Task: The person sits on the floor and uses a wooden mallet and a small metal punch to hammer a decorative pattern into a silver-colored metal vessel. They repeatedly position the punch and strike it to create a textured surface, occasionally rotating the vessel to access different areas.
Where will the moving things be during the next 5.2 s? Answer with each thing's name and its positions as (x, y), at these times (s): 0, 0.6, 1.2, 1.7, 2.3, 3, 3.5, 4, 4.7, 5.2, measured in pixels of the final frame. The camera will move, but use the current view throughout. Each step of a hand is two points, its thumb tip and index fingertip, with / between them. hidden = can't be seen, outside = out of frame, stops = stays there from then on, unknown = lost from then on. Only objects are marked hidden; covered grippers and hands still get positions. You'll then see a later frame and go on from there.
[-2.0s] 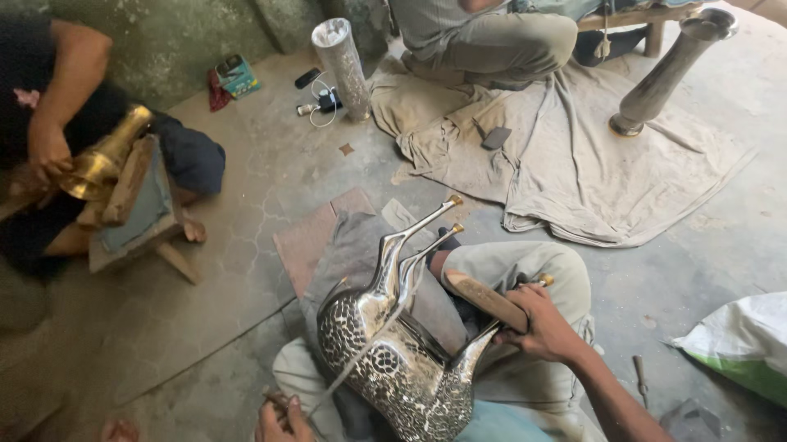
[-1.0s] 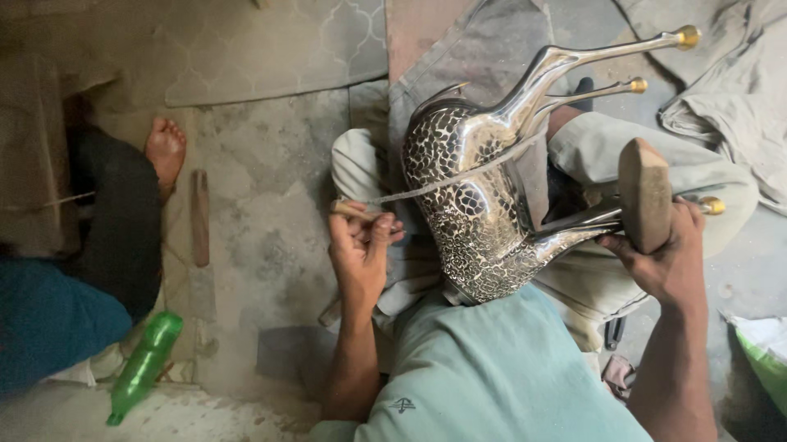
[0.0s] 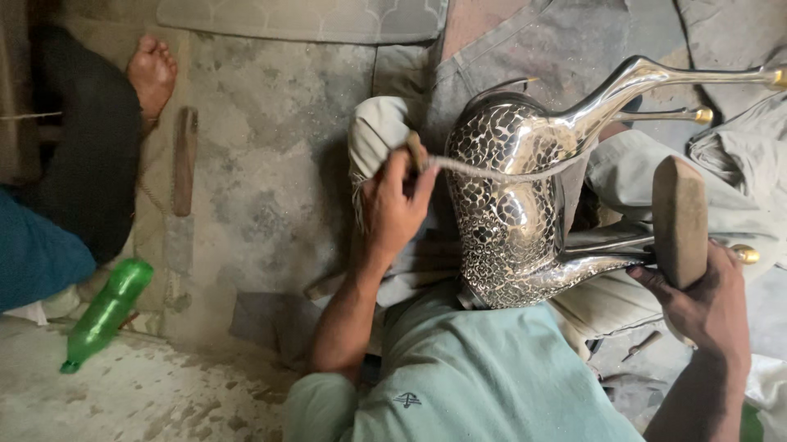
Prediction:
wooden mallet: (680, 223) (686, 209) (566, 116) (545, 143) (564, 65) (537, 78) (549, 153) (673, 327) (700, 217) (737, 72)
small metal punch: (418, 153) (439, 176) (486, 189) (497, 189) (491, 180) (491, 171) (495, 186) (493, 186) (497, 177) (497, 178)
silver patterned animal figurine: (510, 199) (504, 198) (507, 182) stops
left hand: (436, 164)/(425, 148) (467, 188)/(450, 167) (512, 198)/(499, 195) (514, 192)/(506, 186) (510, 193)/(500, 188) (510, 186)/(503, 171) (510, 193)/(505, 187) (513, 198)/(503, 194) (515, 193)/(502, 189) (513, 192)/(507, 178)
right hand: (627, 275)/(665, 261) (666, 256)/(701, 223) (649, 142)/(637, 87) (637, 158)/(600, 84) (626, 127)/(600, 73) (612, 129)/(587, 76) (655, 169)/(642, 128) (666, 287)/(677, 301) unknown

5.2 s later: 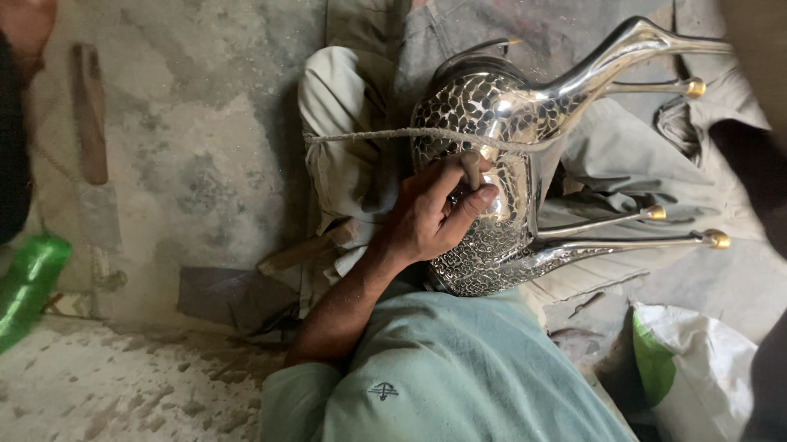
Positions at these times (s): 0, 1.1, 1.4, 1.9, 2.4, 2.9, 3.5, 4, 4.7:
wooden mallet: (762, 61) (560, 136) (497, 208) (602, 121) (572, 119) (560, 88) (553, 101) (533, 130) (550, 152)
small metal punch: (472, 172) (462, 189) (466, 181) (475, 161) (480, 166) (476, 160) (478, 158) (473, 172) (490, 163)
left hand: (490, 190)/(484, 172) (479, 200)/(471, 193) (475, 212)/(462, 198) (486, 185)/(479, 162) (490, 187)/(490, 151) (488, 188)/(485, 166) (486, 188)/(483, 167) (482, 190)/(472, 171) (463, 189)/(451, 180)
right hand: (689, 184)/(709, 150) (680, 155)/(652, 77) (658, 206)/(608, 130) (697, 154)/(672, 109) (681, 130)/(659, 68) (620, 117)/(615, 90) (626, 138)/(613, 79) (639, 148)/(626, 88) (682, 184)/(639, 130)

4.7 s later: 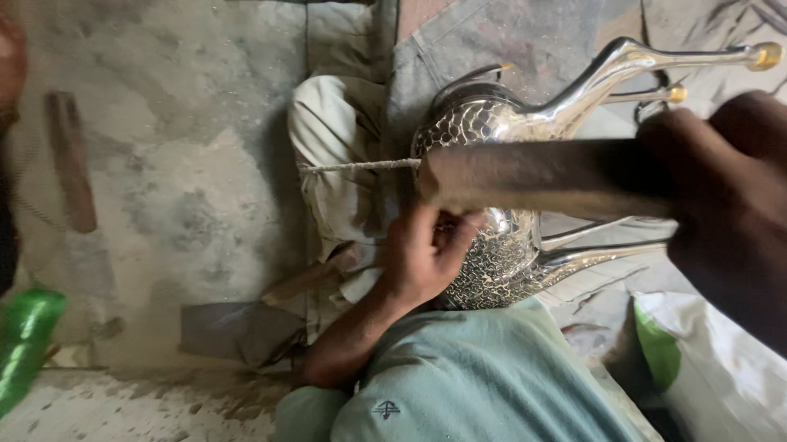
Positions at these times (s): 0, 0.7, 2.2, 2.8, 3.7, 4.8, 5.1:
wooden mallet: (559, 178) (626, 158) (645, 164) (644, 177) (630, 137) (617, 144) (617, 145)
small metal punch: (502, 193) (519, 183) (526, 185) (526, 185) (512, 187) stops
left hand: (477, 218)/(463, 209) (522, 215)/(525, 172) (526, 214)/(527, 179) (524, 214)/(525, 182) (537, 206)/(519, 184) (534, 205)/(510, 192) (532, 207)/(509, 193)
right hand: (690, 204)/(645, 157) (701, 178)/(695, 130) (701, 190)/(679, 150) (696, 192)/(671, 157) (712, 166)/(688, 97) (715, 173)/(695, 106) (714, 172)/(699, 103)

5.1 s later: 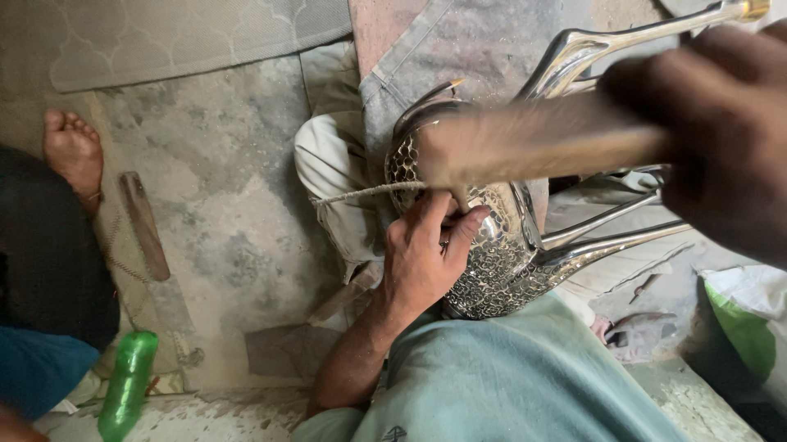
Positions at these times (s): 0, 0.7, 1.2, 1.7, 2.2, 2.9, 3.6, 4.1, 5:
wooden mallet: (551, 140) (575, 102) (567, 151) (582, 147) (566, 142) (563, 95) (605, 82) (603, 128) (593, 143)
small metal punch: (461, 199) (461, 194) (466, 200) (468, 200) (469, 196) (462, 185) (469, 178) (468, 184) (417, 193)
left hand: (486, 213)/(464, 202) (485, 214)/(466, 199) (484, 217)/(467, 196) (484, 214)/(467, 186) (480, 211)/(465, 183) (479, 201)/(463, 179) (485, 197)/(466, 175) (489, 195)/(474, 171) (487, 196)/(474, 176)
right hand: (659, 149)/(615, 86) (659, 146)/(632, 76) (693, 155)/(638, 96) (724, 155)/(649, 99) (669, 142)/(623, 100) (666, 107)/(617, 75) (685, 122)/(628, 71) (684, 121)/(628, 75) (699, 134)/(652, 92)

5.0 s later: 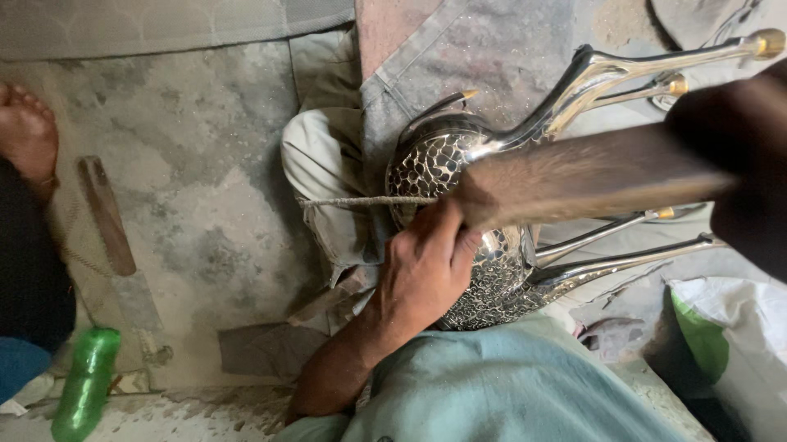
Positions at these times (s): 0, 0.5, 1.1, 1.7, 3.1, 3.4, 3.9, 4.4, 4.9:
wooden mallet: (596, 174) (660, 214) (744, 266) (627, 251) (617, 272) (706, 313) (697, 321) (617, 283) (700, 307)
small metal punch: (422, 219) (392, 223) (530, 244) (537, 250) (540, 263) (541, 264) (545, 267) (549, 264) (547, 254)
left hand: (492, 225)/(479, 202) (431, 239)/(404, 220) (510, 269)/(535, 228) (509, 272)/(541, 240) (498, 261)/(538, 250) (494, 262)/(538, 249) (496, 260)/(539, 255) (491, 254)/(547, 248) (501, 256)/(542, 243)
right hand: (701, 177)/(661, 131) (703, 258)/(711, 239) (656, 315)/(712, 293) (656, 309)/(706, 283) (633, 324)/(672, 298) (627, 332)/(697, 305) (633, 335)/(677, 313) (635, 333)/(666, 318) (661, 321)/(688, 290)

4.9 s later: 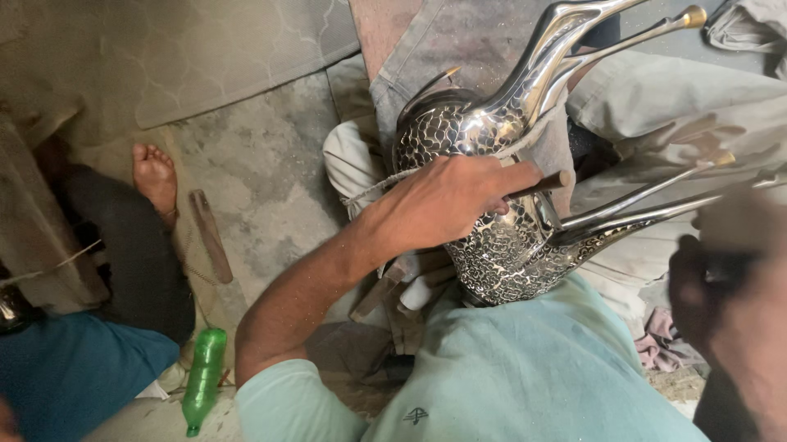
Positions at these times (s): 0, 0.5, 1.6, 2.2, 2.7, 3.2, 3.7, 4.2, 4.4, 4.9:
wooden mallet: (742, 221) (721, 181) (706, 172) (645, 187) (715, 182) (673, 188) (658, 177) (693, 211) (708, 208) (755, 130)
small metal punch: (541, 185) (547, 172) (552, 170) (551, 175) (549, 176) (527, 166) (360, 247) (410, 243) (455, 238) (494, 223)
silver patterned animal figurine: (483, 200) (483, 200) (483, 200) (483, 200) (483, 200) (483, 200) (477, 202) (475, 206) stops
left hand: (497, 196)/(531, 173) (518, 201)/(543, 158) (517, 197)/(543, 162) (515, 195)/(544, 165) (514, 195)/(542, 165) (515, 196)/(528, 156) (387, 255)/(371, 239) (435, 262)/(420, 243) (470, 258)/(455, 231) (496, 249)/(493, 216)
right hand: (698, 246)/(721, 203) (713, 234)/(750, 193) (695, 226)/(729, 182) (691, 247)/(723, 206) (691, 251)/(720, 204) (698, 248)/(727, 199) (615, 233)/(649, 208) (632, 254)/(661, 230) (648, 252)/(683, 227) (708, 189)/(747, 149)

